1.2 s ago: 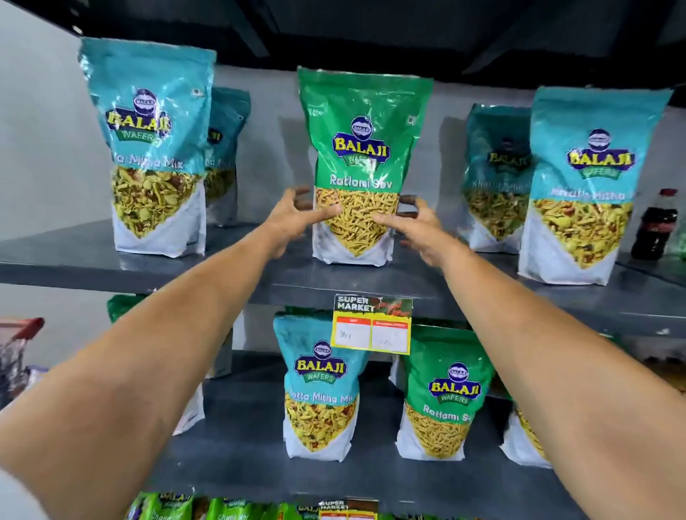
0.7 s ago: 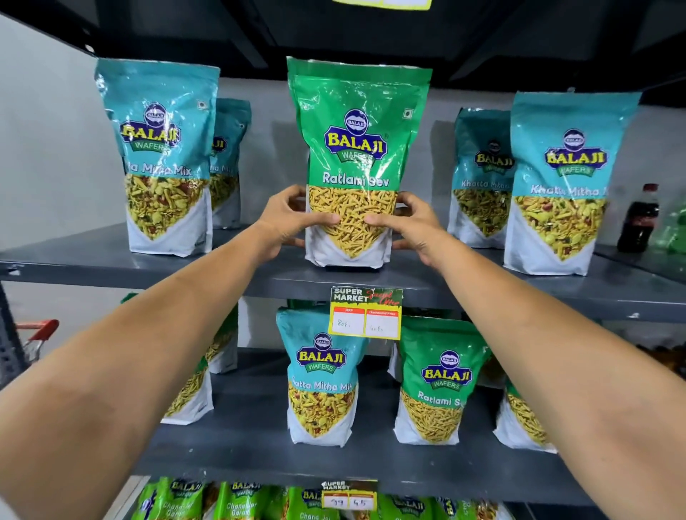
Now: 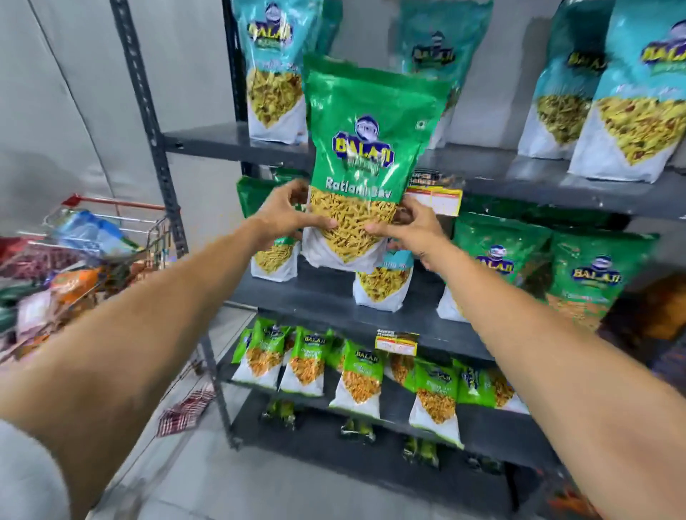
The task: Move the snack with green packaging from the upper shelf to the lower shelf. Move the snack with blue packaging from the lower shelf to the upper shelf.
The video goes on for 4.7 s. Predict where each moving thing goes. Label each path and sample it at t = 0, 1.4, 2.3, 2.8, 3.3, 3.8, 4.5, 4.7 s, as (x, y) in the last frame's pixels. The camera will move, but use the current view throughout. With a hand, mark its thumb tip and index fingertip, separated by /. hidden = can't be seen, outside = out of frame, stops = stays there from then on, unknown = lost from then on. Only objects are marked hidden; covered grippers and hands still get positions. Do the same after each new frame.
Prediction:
green Balaji Ratlami Sev pouch: (360, 166) (313, 246) stops
blue Balaji Khatta Mitha Mix pouch: (384, 277) (384, 277) (391, 264) (388, 289) (441, 124) (443, 40) (433, 72) (433, 72)
left hand: (336, 224)/(322, 199) (322, 304)/(309, 305) (377, 305)/(360, 289) (366, 349)/(350, 307) (412, 197)/(381, 161) (422, 95)/(395, 71) (406, 110)/(383, 97) (390, 144)/(373, 135)
right hand: (367, 229)/(383, 205) (348, 315)/(360, 305) (389, 313)/(409, 295) (395, 356)/(416, 323) (451, 203)/(471, 177) (448, 102)/(464, 88) (450, 119)/(467, 108) (437, 151)/(445, 145)

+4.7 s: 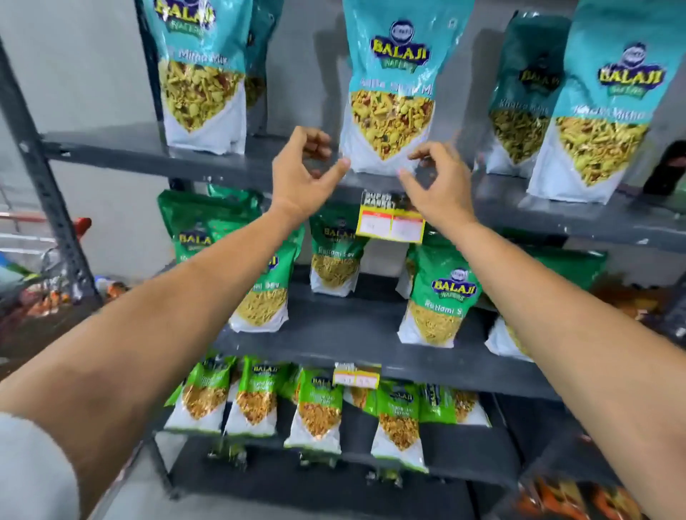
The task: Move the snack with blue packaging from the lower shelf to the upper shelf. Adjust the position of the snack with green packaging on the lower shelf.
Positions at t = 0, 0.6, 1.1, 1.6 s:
green Balaji Ratlami Sev pouch: (266, 281) (266, 281) (258, 263) (311, 241)
left hand: (347, 158)/(326, 146) (262, 319)/(234, 304) (260, 309)/(225, 286) (312, 285)/(285, 264)
right hand: (403, 169)/(411, 162) (308, 332)/(318, 318) (264, 318)/(290, 291) (313, 291)/(335, 272)

